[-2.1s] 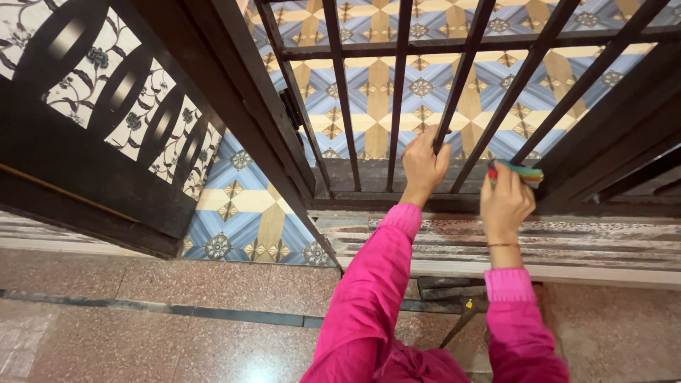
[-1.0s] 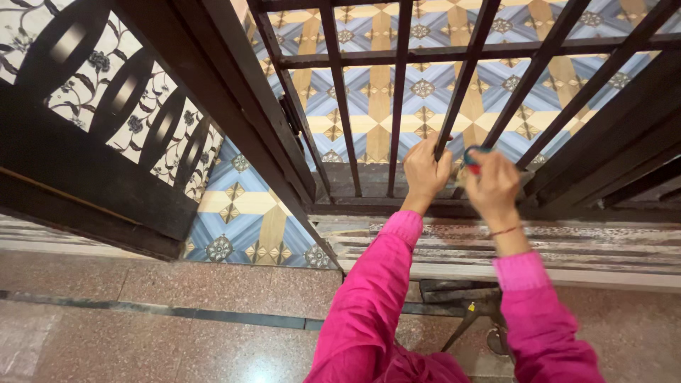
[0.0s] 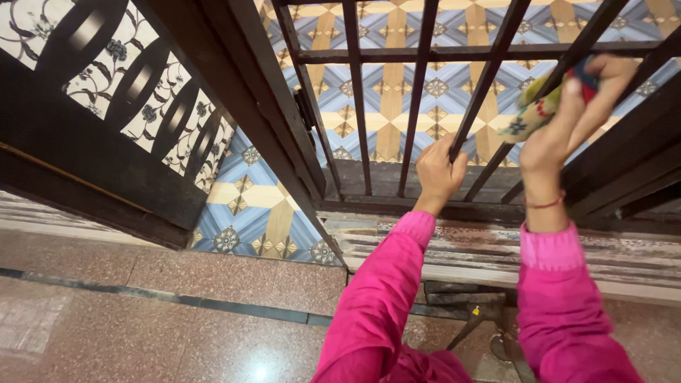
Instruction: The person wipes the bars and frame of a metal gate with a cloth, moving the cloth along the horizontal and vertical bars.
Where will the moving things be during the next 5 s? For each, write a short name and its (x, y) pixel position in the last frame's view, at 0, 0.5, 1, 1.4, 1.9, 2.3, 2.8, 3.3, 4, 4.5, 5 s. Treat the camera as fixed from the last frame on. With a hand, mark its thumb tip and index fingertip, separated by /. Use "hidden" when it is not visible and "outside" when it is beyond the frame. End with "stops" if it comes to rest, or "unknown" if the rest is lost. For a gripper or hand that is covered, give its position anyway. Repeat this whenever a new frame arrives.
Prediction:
multicolored cleaning cloth: (549, 97) (482, 178) (507, 159) (539, 95) (493, 160) (489, 203) (546, 76) (484, 175) (490, 66) (451, 159) (448, 186)
left hand: (462, 150)/(461, 137) (464, 150)/(460, 136) (463, 150)/(463, 136) (463, 148)/(463, 136) (462, 150)/(461, 134) (464, 150)/(462, 135) (463, 151)/(462, 137) (464, 150)/(462, 134) (462, 150)/(459, 136) (444, 191)/(435, 171) (415, 165)/(411, 155)
right hand: (572, 82)/(575, 79) (499, 180)/(501, 174) (537, 165)/(521, 150) (601, 88)/(577, 69) (522, 164)/(509, 152) (492, 205)/(495, 200) (540, 77)/(546, 70) (468, 184)/(472, 177) (486, 88)/(482, 81) (450, 170)/(446, 163) (444, 197)/(444, 192)

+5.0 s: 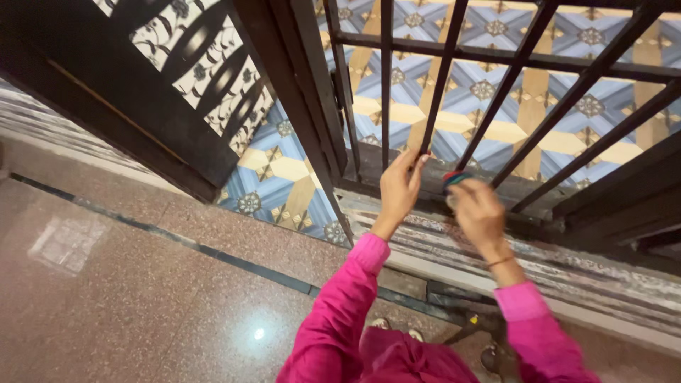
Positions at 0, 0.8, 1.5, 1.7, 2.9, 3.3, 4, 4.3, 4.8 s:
multicolored cleaning cloth: (455, 182) (455, 193) (438, 156) (491, 91) (505, 90) (482, 135) (440, 176) (446, 47) (425, 154)
left hand: (424, 155)/(423, 145) (422, 161)/(418, 148) (434, 156)/(432, 142) (482, 90)/(482, 74) (487, 70)/(505, 81) (469, 125)/(492, 116) (434, 178)/(434, 167) (433, 76)/(444, 59) (424, 167)/(426, 160)
right hand: (449, 192)/(451, 187) (459, 195)/(462, 191) (573, 167)/(585, 164) (638, 128)/outside (595, 128)/(662, 120) (587, 141)/(661, 129) (591, 135)/(645, 118) (589, 134)/(643, 119) (591, 130)/(600, 135)

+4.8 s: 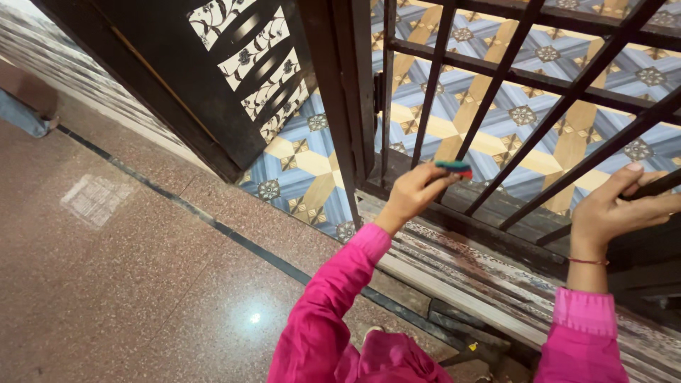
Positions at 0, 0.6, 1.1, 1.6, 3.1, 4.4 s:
multicolored cleaning cloth: (454, 170) (441, 165) (479, 110) (439, 185) (441, 179) (452, 209)
left hand: (450, 183)/(454, 176) (442, 175)/(440, 166) (473, 121)/(468, 108) (437, 185)/(438, 181) (439, 188)/(440, 176) (440, 219)/(442, 212)
right hand: (634, 175)/(643, 182) (638, 170)/(674, 169) (648, 175)/(629, 203) (650, 174)/(635, 195) (641, 179)/(662, 182) (641, 179)/(649, 181)

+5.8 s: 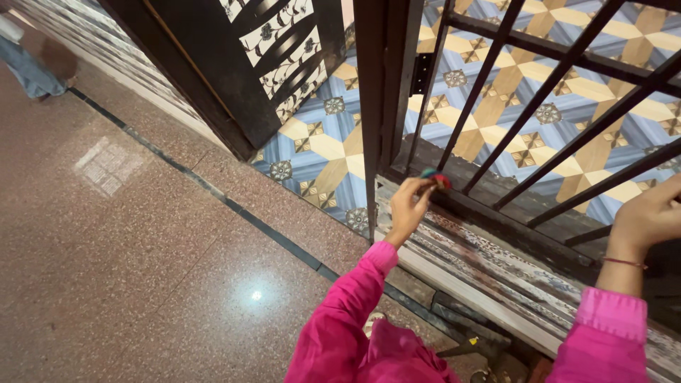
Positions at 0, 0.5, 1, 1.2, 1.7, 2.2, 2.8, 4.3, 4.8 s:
multicolored cleaning cloth: (436, 180) (481, 67) (436, 159) (433, 159) (492, 60) (439, 146) (485, 90) (446, 43) (418, 146)
left hand: (431, 185)/(429, 179) (466, 89)/(472, 66) (429, 170)/(431, 160) (427, 169)/(428, 159) (467, 68)/(478, 59) (432, 153)/(441, 137) (475, 98)/(484, 86) (434, 74)/(455, 54) (412, 163)/(421, 153)
right hand: (680, 185)/(652, 196) outside/(653, 201) outside/(673, 208) outside/(672, 209) (680, 182)/(653, 207) stops

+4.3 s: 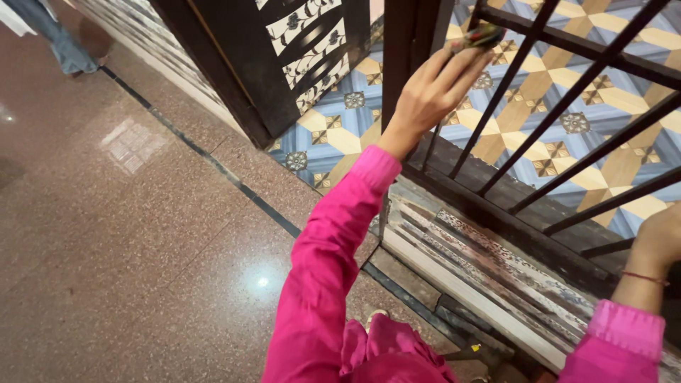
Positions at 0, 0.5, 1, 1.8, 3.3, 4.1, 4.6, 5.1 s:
multicolored cleaning cloth: (481, 39) (440, 143) (444, 108) (433, 136) outside outside outside outside
left hand: (465, 71)/(489, 50) (433, 161)/(442, 151) (439, 125)/(440, 115) (427, 139)/(426, 127) (591, 140)/(564, 98) (563, 112)/(561, 104) (555, 112)/(552, 114) (554, 112)/(551, 109)

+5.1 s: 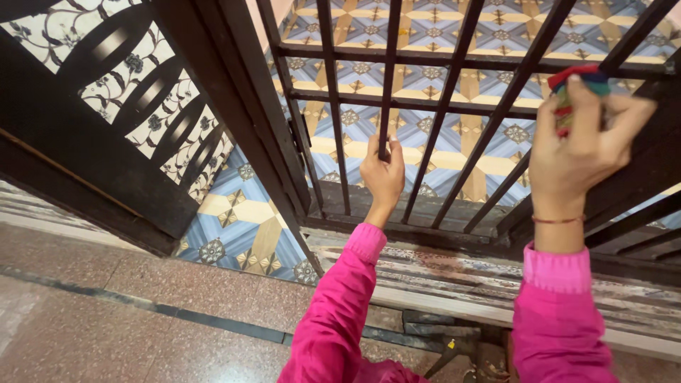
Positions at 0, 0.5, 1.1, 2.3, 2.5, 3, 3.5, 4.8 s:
multicolored cleaning cloth: (577, 94) (594, 85) (533, 93) (505, 115) (508, 119) (493, 90) (488, 79) (463, 90)
right hand: (567, 112)/(572, 91) (578, 111)/(590, 88) (553, 95)/(555, 76) (510, 121)/(512, 108) (514, 130)/(513, 114) (502, 113)/(502, 103) (493, 92)/(492, 73) (472, 95)/(477, 76)

